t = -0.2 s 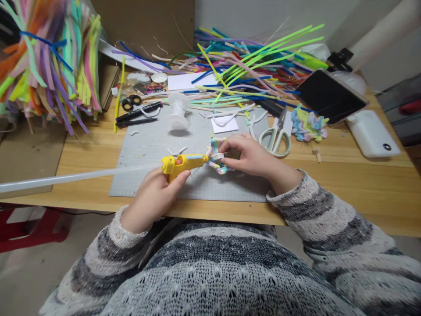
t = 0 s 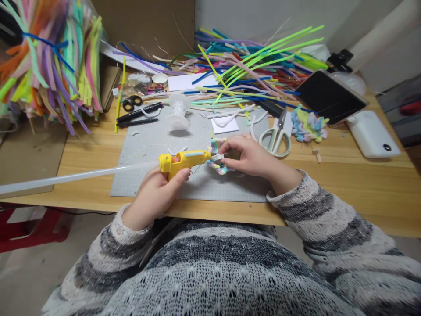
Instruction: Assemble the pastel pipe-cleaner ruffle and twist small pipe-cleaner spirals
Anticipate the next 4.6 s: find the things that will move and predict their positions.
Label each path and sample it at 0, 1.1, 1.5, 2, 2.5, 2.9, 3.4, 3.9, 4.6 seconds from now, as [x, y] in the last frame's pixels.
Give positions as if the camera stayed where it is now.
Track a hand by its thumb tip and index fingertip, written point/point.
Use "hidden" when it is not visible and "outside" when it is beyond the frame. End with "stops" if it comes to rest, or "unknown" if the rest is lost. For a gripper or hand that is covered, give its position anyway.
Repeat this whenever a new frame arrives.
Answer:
yellow hot glue gun: [179, 162] [54, 165] stops
left hand: [187, 169]/[183, 183] [131, 162]/[145, 168] [205, 170]/[201, 170] [205, 168]/[202, 172] [206, 168]/[204, 172] [204, 167]/[205, 170] [204, 166]/[205, 170] [203, 165]/[199, 173] [205, 165]/[205, 174]
right hand: [218, 161]/[220, 158] [218, 160]/[218, 157] [215, 160]/[214, 158] [215, 159]/[210, 158] stops

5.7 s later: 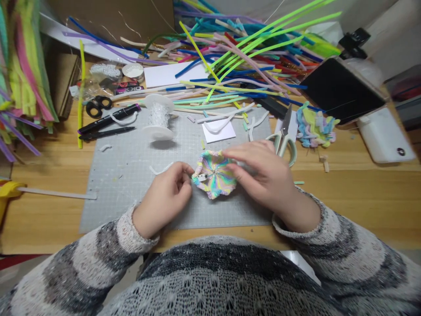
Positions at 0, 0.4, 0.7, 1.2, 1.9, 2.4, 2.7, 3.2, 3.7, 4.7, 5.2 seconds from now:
pastel pipe-cleaner ruffled dome: [214, 174] [215, 179] [216, 190] [211, 156] [202, 154] [204, 155] [216, 147] [218, 150] [219, 147] [206, 161] [205, 160]
left hand: [189, 183]/[194, 176] [200, 181]/[198, 162] [212, 187]/[211, 173] [214, 159]/[209, 152] [209, 162]/[204, 156] [187, 141]/[215, 134] [192, 146]/[206, 149] [196, 143]/[186, 156] [198, 150]/[195, 152] [186, 138]/[219, 141] [183, 137]/[216, 141]
right hand: [229, 166]/[219, 157] [226, 170]/[221, 148] [219, 174]/[213, 154] [221, 171]/[221, 144] [216, 172]/[211, 169] [222, 173]/[217, 166] [240, 165]/[229, 152] [243, 141]/[232, 156] [243, 140]/[233, 150] [220, 177]/[217, 173] [219, 179]/[218, 175]

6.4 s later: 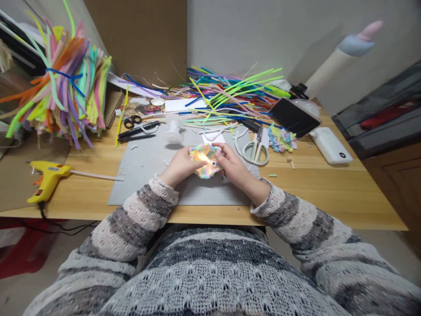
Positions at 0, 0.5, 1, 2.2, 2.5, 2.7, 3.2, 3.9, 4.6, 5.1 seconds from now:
pastel pipe-cleaner ruffled dome: [205, 161] [204, 161] [203, 159] [205, 156] [205, 157] [205, 155] [214, 154] [216, 157] [215, 157] [213, 159]
left hand: [208, 164]/[206, 155] [208, 161]/[201, 147] [205, 158]/[197, 145] [206, 156]/[200, 144] [207, 159]/[204, 146] [207, 158]/[203, 149] [212, 157]/[210, 149] [199, 148]/[209, 146] [197, 149]/[207, 150] [212, 152]/[215, 148]
right hand: [214, 153]/[210, 147] [213, 156]/[211, 147] [209, 162]/[208, 149] [209, 164]/[209, 146] [206, 170]/[205, 146] [204, 171]/[204, 146] [213, 156]/[217, 151] [216, 157]/[221, 146] [213, 158]/[220, 146] [212, 158]/[221, 143]

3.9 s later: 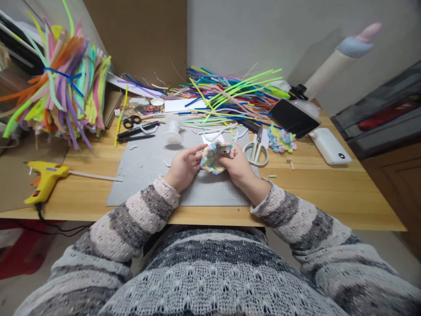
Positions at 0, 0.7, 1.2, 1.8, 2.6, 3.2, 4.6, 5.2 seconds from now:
pastel pipe-cleaner ruffled dome: [216, 157] [215, 158] [213, 159] [215, 157] [212, 162] [210, 161] [211, 161] [208, 151]
left hand: [199, 149]/[209, 147] [196, 150]/[207, 151] [212, 153]/[215, 149] [209, 151]/[214, 147] [210, 163]/[209, 156] [208, 161]/[208, 154] [205, 156]/[207, 147] [201, 150]/[196, 140]
right hand: [215, 157]/[221, 146] [213, 158]/[220, 146] [212, 159]/[220, 144] [211, 155]/[212, 147] [210, 159]/[210, 154] [211, 162]/[210, 153] [211, 162]/[210, 154] [220, 148]/[218, 143]

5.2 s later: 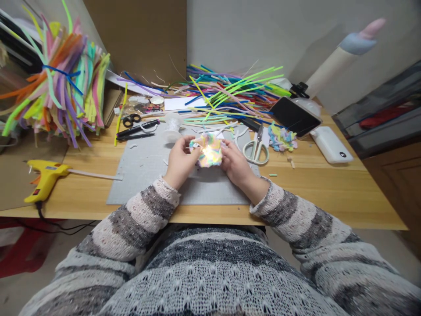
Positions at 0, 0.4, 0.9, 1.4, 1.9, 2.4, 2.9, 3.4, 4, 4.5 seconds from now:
pastel pipe-cleaner ruffled dome: [209, 150] [211, 143] [214, 145] [210, 155] [209, 157] [208, 161] [208, 159] [209, 160] [209, 161] [204, 160]
left hand: [201, 149]/[196, 139] [203, 147]/[203, 140] [204, 146]/[213, 150] [191, 143]/[189, 137] [192, 162]/[200, 142] [200, 168]/[206, 138] [212, 174]/[207, 144] [211, 175]/[208, 146] [205, 146]/[202, 148] [191, 137]/[191, 142]
right hand: [220, 146]/[218, 141] [231, 139]/[223, 130] [217, 151]/[221, 130] [227, 140]/[227, 132] [230, 157]/[220, 147] [218, 160]/[216, 144] [210, 169]/[206, 147] [210, 173]/[206, 147] [210, 175]/[206, 146] [201, 177]/[210, 135]

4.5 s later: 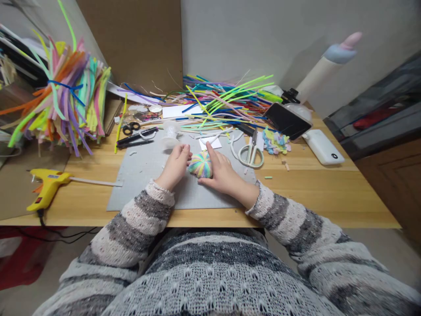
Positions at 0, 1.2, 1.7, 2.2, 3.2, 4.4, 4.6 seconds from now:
pastel pipe-cleaner ruffled dome: [201, 165] [209, 155] [202, 166] [206, 168] [204, 163] [205, 161] [209, 160]
left hand: [188, 143]/[188, 148] [202, 147]/[213, 146] [203, 151]/[206, 150] [207, 153]/[212, 154] [204, 163]/[201, 152] [196, 152]/[196, 152] [195, 155]/[192, 146]
right hand: [199, 181]/[206, 141] [221, 147]/[207, 153] [212, 164]/[212, 156] [210, 166]/[212, 154] [207, 163]/[207, 158] [213, 153]/[210, 156] [219, 150]/[218, 148]

